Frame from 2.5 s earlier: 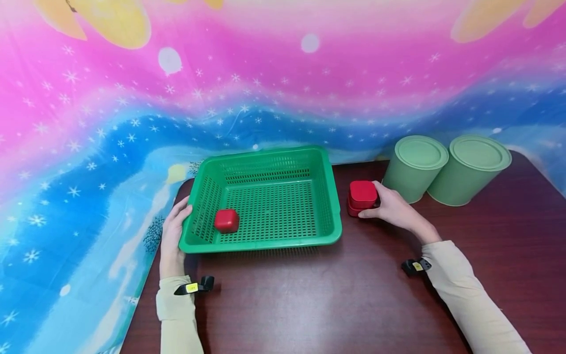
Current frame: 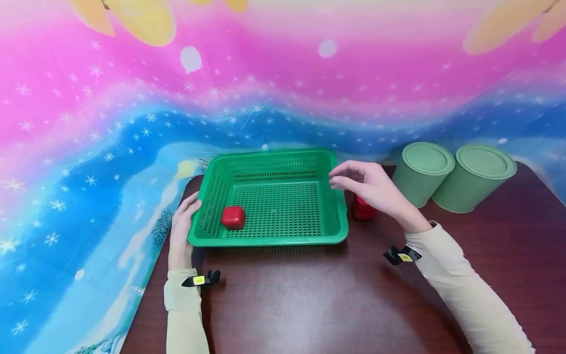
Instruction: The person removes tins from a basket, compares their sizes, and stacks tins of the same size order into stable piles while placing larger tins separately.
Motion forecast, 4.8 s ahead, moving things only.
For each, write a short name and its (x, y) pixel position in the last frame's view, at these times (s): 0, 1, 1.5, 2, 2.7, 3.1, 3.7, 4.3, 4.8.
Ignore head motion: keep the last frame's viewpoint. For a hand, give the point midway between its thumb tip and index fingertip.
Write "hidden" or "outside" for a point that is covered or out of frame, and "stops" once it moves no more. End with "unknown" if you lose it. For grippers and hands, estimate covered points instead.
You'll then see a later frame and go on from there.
right hand: (333, 178) (265, 205) (253, 211) (245, 209) (220, 202) (218, 197) (228, 226) (236, 227) (234, 227)

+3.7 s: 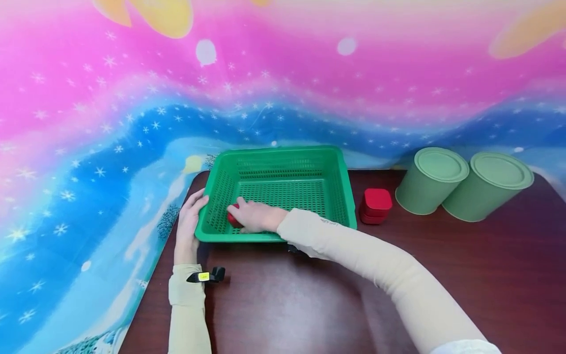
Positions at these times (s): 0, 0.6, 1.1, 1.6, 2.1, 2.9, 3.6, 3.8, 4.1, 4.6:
small red square tin: (235, 216) (241, 224) (242, 223) (251, 213) (267, 206) (323, 177) (375, 181) (379, 186) (380, 190) (382, 192)
right hand: (235, 224) (243, 225) (241, 225) (245, 214) (260, 205) (327, 175) (379, 176) (384, 180) (385, 185) (386, 187)

